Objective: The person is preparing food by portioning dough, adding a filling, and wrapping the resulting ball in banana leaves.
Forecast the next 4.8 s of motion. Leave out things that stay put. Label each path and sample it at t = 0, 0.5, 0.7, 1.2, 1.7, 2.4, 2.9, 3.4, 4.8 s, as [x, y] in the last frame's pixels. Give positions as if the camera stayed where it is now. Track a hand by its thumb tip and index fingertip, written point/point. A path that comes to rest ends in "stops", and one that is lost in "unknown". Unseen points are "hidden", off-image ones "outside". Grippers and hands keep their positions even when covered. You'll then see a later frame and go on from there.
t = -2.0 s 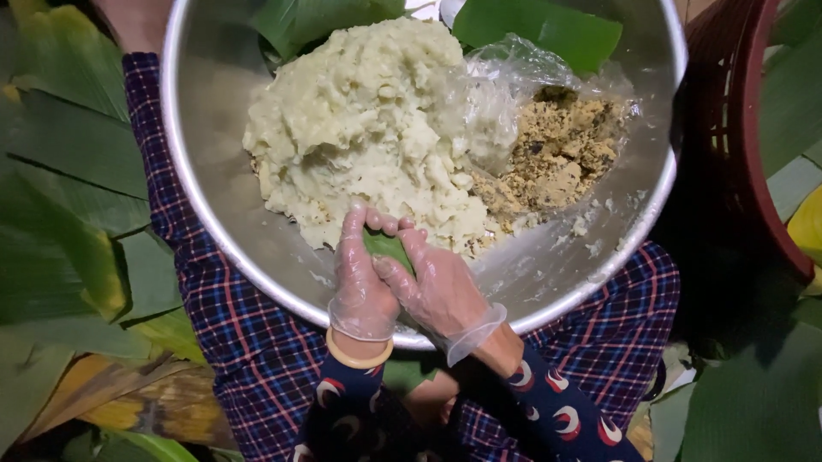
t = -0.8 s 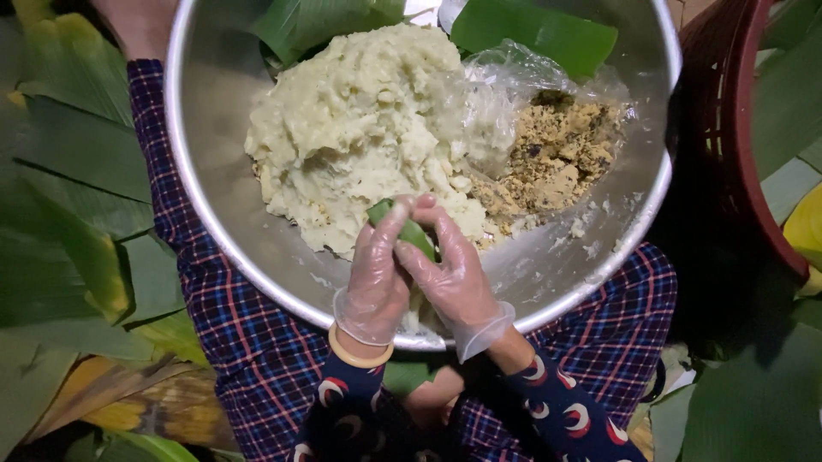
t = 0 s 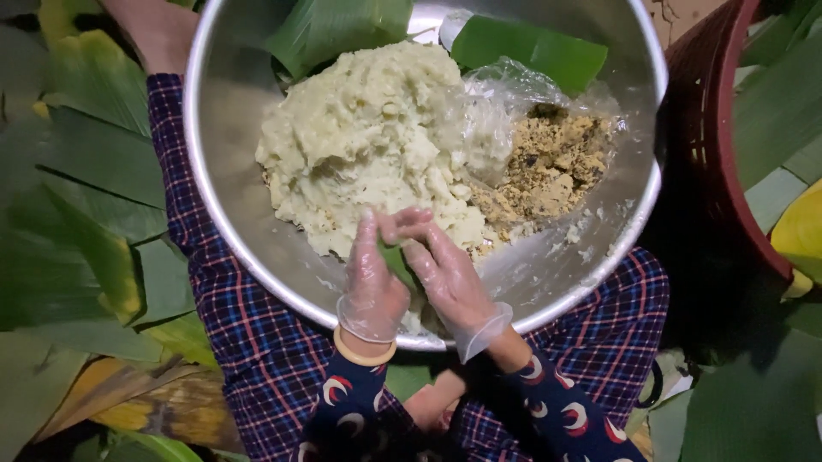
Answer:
pale dough ball: hidden hidden hidden [424, 300] [418, 309] [384, 244] [394, 250] [400, 256] [393, 266]
right hand: [411, 244]/[396, 237] [442, 250]/[435, 233] [417, 231]/[418, 206] [414, 304]/[421, 294] [415, 329]/[412, 308] [387, 260]/[398, 253] [408, 259]/[397, 233] [457, 220]/[438, 208] [391, 289]/[381, 245]

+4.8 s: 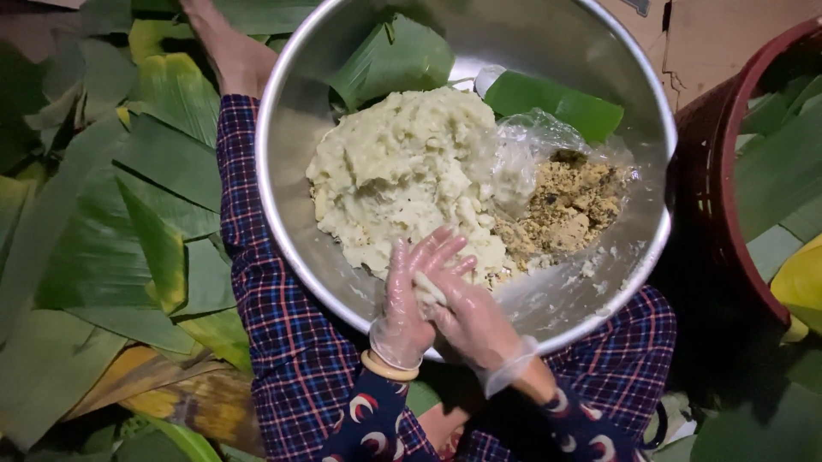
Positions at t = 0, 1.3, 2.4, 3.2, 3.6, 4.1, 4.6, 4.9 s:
pale dough ball: [428, 289] [428, 276] [447, 257] [427, 256] [436, 253] [433, 260] [436, 256] [442, 266]
left hand: [389, 237]/[443, 224] [424, 251]/[414, 232] [417, 228]/[441, 218] [428, 249]/[429, 220] [418, 244]/[426, 211] [427, 253]/[436, 221] [414, 240]/[418, 203] [392, 231]/[419, 202]
right hand: [422, 311]/[416, 269] [477, 304]/[465, 258] [538, 228]/[534, 212] [428, 279]/[422, 256] [428, 261]/[455, 201] [429, 276]/[426, 231] [419, 278]/[445, 211] [456, 277]/[436, 242]

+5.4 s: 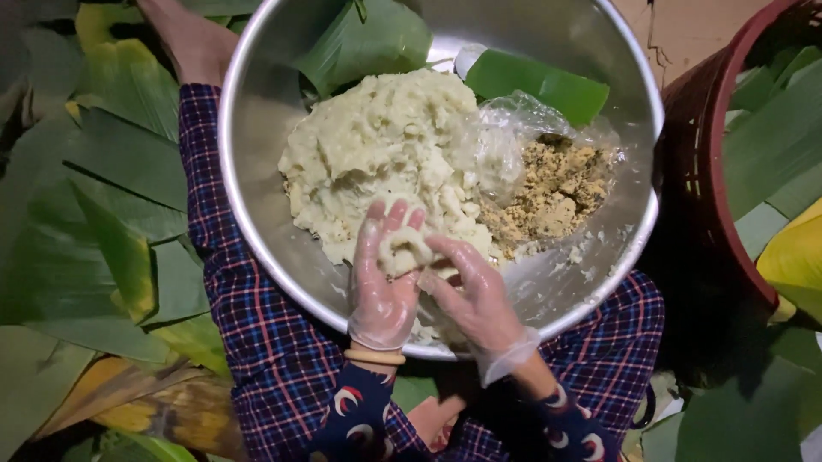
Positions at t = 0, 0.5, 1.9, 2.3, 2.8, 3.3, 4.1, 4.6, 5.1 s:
pale dough ball: [405, 253] [395, 259] [401, 265] [406, 271] [409, 278] [412, 266] [417, 258] [409, 259] [408, 272]
left hand: [381, 230]/[386, 204] [397, 241]/[386, 221] [380, 235]/[405, 201] [360, 233]/[404, 207] [372, 236]/[419, 213] [392, 236]/[417, 217] [415, 256]/[407, 219] [401, 243]/[401, 218] [383, 230]/[407, 211]
right hand: [411, 282]/[423, 238] [403, 284]/[406, 262] [398, 274]/[387, 241] [422, 270]/[399, 239] [411, 266]/[407, 267] [402, 272]/[400, 269] [442, 246]/[440, 207] [405, 269]/[406, 222] [416, 261]/[404, 245]

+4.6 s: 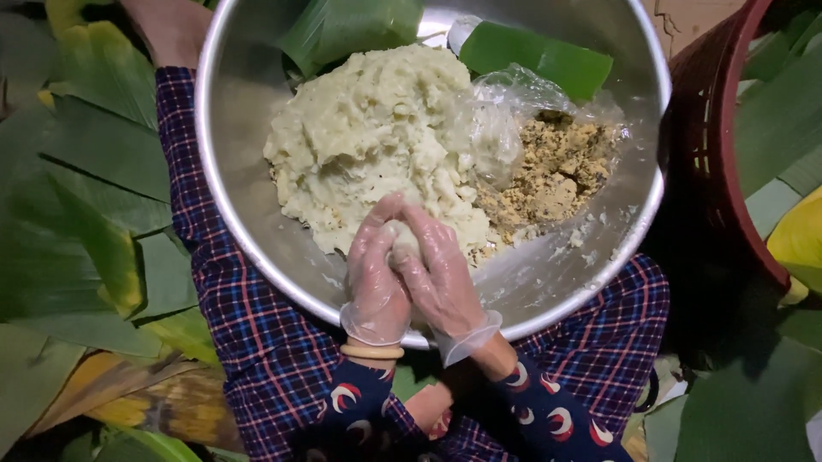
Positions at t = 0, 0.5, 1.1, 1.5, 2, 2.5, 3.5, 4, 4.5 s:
left hand: [394, 227]/[394, 199] [374, 213]/[401, 192] [375, 213]/[403, 193] [393, 214]/[413, 195] [397, 214]/[416, 197] [400, 214]/[418, 196] [393, 216]/[414, 197] stops
right hand: [397, 256]/[398, 205] [409, 245]/[397, 228] [403, 251]/[391, 231] [398, 254]/[392, 244] [398, 255]/[390, 236] [399, 256]/[390, 238] [401, 257]/[393, 248] [400, 256]/[392, 243] [399, 256]/[393, 236]

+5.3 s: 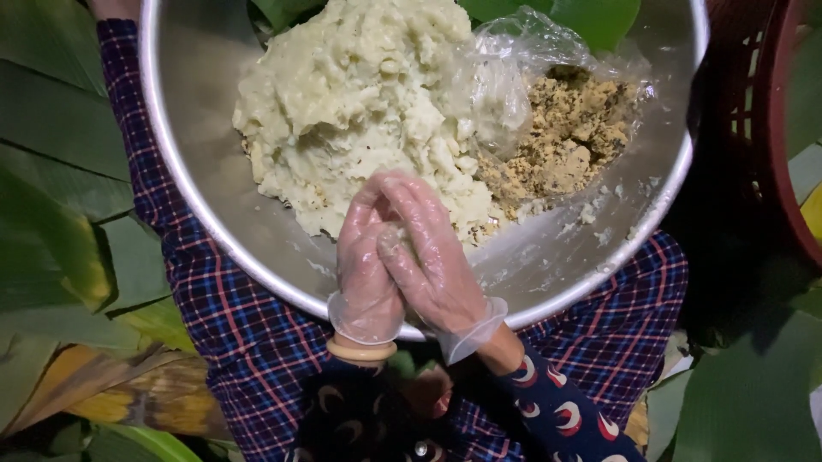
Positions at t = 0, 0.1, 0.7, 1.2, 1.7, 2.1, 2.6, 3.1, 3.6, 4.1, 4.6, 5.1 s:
pale dough ball: [397, 237] [395, 234] [390, 233] [374, 232] [357, 231] [381, 225] [388, 229] [418, 220] [374, 229] [377, 228] [411, 221] [404, 224]
left hand: [394, 216]/[389, 173] [381, 217]/[374, 178] [389, 213]/[390, 170] [377, 205]/[365, 182] [351, 208]/[330, 184] [335, 200]/[375, 162] [364, 192]/[381, 163] [439, 223]/[423, 181] [366, 202]/[360, 177] [370, 206]/[364, 183] [370, 189]/[402, 172] [367, 193]/[401, 175]
right hand: [375, 243]/[376, 180] [380, 247]/[378, 200] [406, 238]/[408, 169] [386, 247]/[383, 223] [422, 222]/[423, 195] [380, 246]/[368, 209] [413, 259]/[412, 213] [434, 240]/[428, 217] [525, 190]/[509, 187] [518, 174]/[516, 177] [539, 205]/[529, 189] [417, 239]/[407, 226]

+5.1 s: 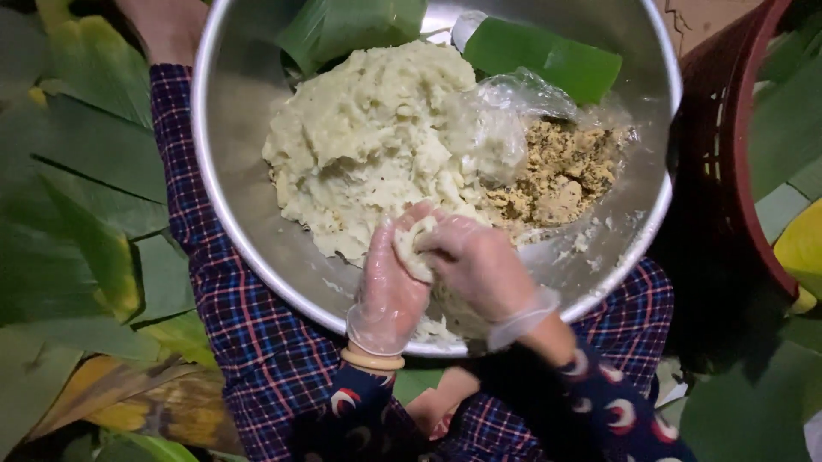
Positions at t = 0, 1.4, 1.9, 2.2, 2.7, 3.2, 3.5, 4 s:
pale dough ball: [415, 248] [415, 259] [415, 261] [445, 258] [420, 255] [472, 259] [500, 262] [480, 286]
bright green rectangular banana leaf: [542, 56] [542, 56] [542, 56] [542, 56] [542, 56] [542, 56] [542, 56] [524, 70]
left hand: [383, 219]/[413, 203] [396, 225]/[391, 208] [428, 256]/[415, 206] [444, 245]/[446, 230] [395, 246]/[424, 207] [408, 246]/[436, 202] [460, 227]/[466, 186] [537, 101]/[551, 45]
right hand: [427, 261]/[418, 249] [419, 282]/[415, 247] [455, 269]/[482, 197] [433, 258]/[430, 231] [416, 258]/[402, 243] [405, 289]/[396, 218] [486, 262]/[471, 242] [480, 289]/[455, 276]

